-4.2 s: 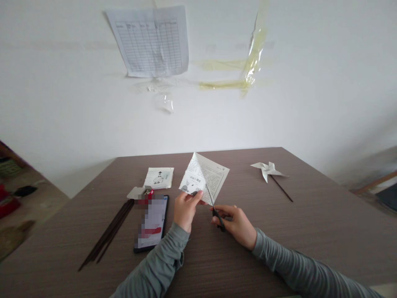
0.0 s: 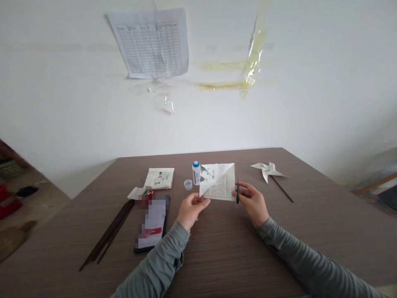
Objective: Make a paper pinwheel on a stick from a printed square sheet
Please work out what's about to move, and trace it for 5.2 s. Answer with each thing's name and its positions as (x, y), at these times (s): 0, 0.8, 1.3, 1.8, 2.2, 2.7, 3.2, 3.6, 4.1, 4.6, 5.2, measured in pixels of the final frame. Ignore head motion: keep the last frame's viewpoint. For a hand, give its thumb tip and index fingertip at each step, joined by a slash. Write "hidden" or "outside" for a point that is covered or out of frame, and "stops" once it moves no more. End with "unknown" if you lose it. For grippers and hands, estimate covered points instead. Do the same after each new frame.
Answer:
printed square paper sheet with diagonal cuts: (218, 181) (210, 183) (211, 185) (211, 184) (208, 182) (196, 175) (193, 175) (190, 172) (190, 172) (193, 172) (194, 172)
black-handled scissors: (238, 186) (231, 193) (233, 192) (233, 192) (231, 193) (223, 203) (221, 207) (219, 210) (218, 212) stops
left hand: (214, 199)/(204, 198) (214, 200)/(212, 197) (213, 200)/(210, 200) (216, 202)/(212, 200) (213, 198)/(207, 198) (205, 191)/(198, 194) (201, 189)/(195, 192) (199, 189)/(194, 189) (199, 187)/(193, 188) (203, 187)/(196, 189) (203, 187)/(195, 189)
right hand: (229, 192)/(234, 184) (222, 197)/(227, 190) (223, 197)/(228, 190) (222, 196)/(228, 190) (221, 197)/(227, 192) (216, 209)/(217, 202) (216, 214)/(215, 209) (216, 218)/(214, 213) (213, 222)/(212, 216) stops

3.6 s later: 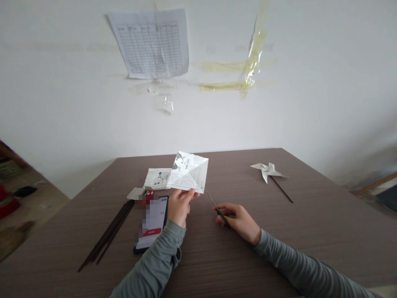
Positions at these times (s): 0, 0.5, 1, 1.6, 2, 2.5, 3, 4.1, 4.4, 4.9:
right hand: (214, 217)/(212, 213) (211, 222)/(210, 216) (209, 223)/(209, 217) (209, 223)/(208, 217) (209, 223)/(208, 217) (208, 223)/(208, 217) stops

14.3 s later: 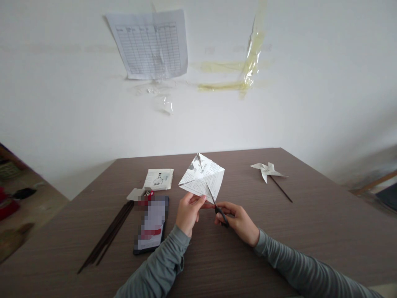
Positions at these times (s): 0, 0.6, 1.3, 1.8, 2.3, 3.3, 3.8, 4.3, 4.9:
printed square paper sheet with diagonal cuts: (202, 176) (197, 176) (204, 185) (212, 189) (212, 186) (214, 182) (213, 182) (213, 185) (212, 185)
black-handled scissors: (216, 206) (215, 209) (234, 193) (231, 196) (232, 196) (232, 195) stops
left hand: (211, 195)/(204, 197) (204, 189)/(198, 195) (206, 193)/(201, 197) (213, 194)/(206, 200) (208, 189)/(201, 197) (212, 197)/(207, 196) (213, 197)/(208, 196) (211, 196)/(204, 198) (216, 203)/(212, 199)
right hand: (209, 213)/(207, 215) (209, 221)/(210, 216) (228, 193)/(226, 186) (228, 199)/(225, 190) (228, 199)/(229, 190) (228, 197)/(231, 190) (225, 198)/(229, 191) stops

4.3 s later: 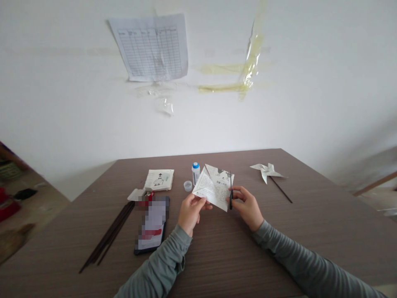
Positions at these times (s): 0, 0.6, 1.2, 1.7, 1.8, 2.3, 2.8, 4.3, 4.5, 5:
printed square paper sheet with diagonal cuts: (213, 186) (212, 186) (212, 185) (207, 183) (206, 182) (198, 177) (194, 176) (191, 176) stops
black-handled scissors: (231, 194) (230, 193) (230, 193) (230, 194) (229, 194) (226, 201) (224, 214) (218, 215) stops
left hand: (211, 196)/(204, 199) (216, 204)/(212, 199) (215, 203)/(211, 200) (211, 201)/(206, 199) (208, 199)/(204, 198) (202, 194)/(197, 194) (198, 192)/(193, 192) stops
right hand: (225, 198)/(228, 191) (224, 198)/(228, 191) (222, 198)/(227, 191) (223, 198)/(227, 190) (224, 198)/(227, 191) (221, 203)/(219, 198) (216, 215)/(214, 211) (213, 222)/(213, 222) stops

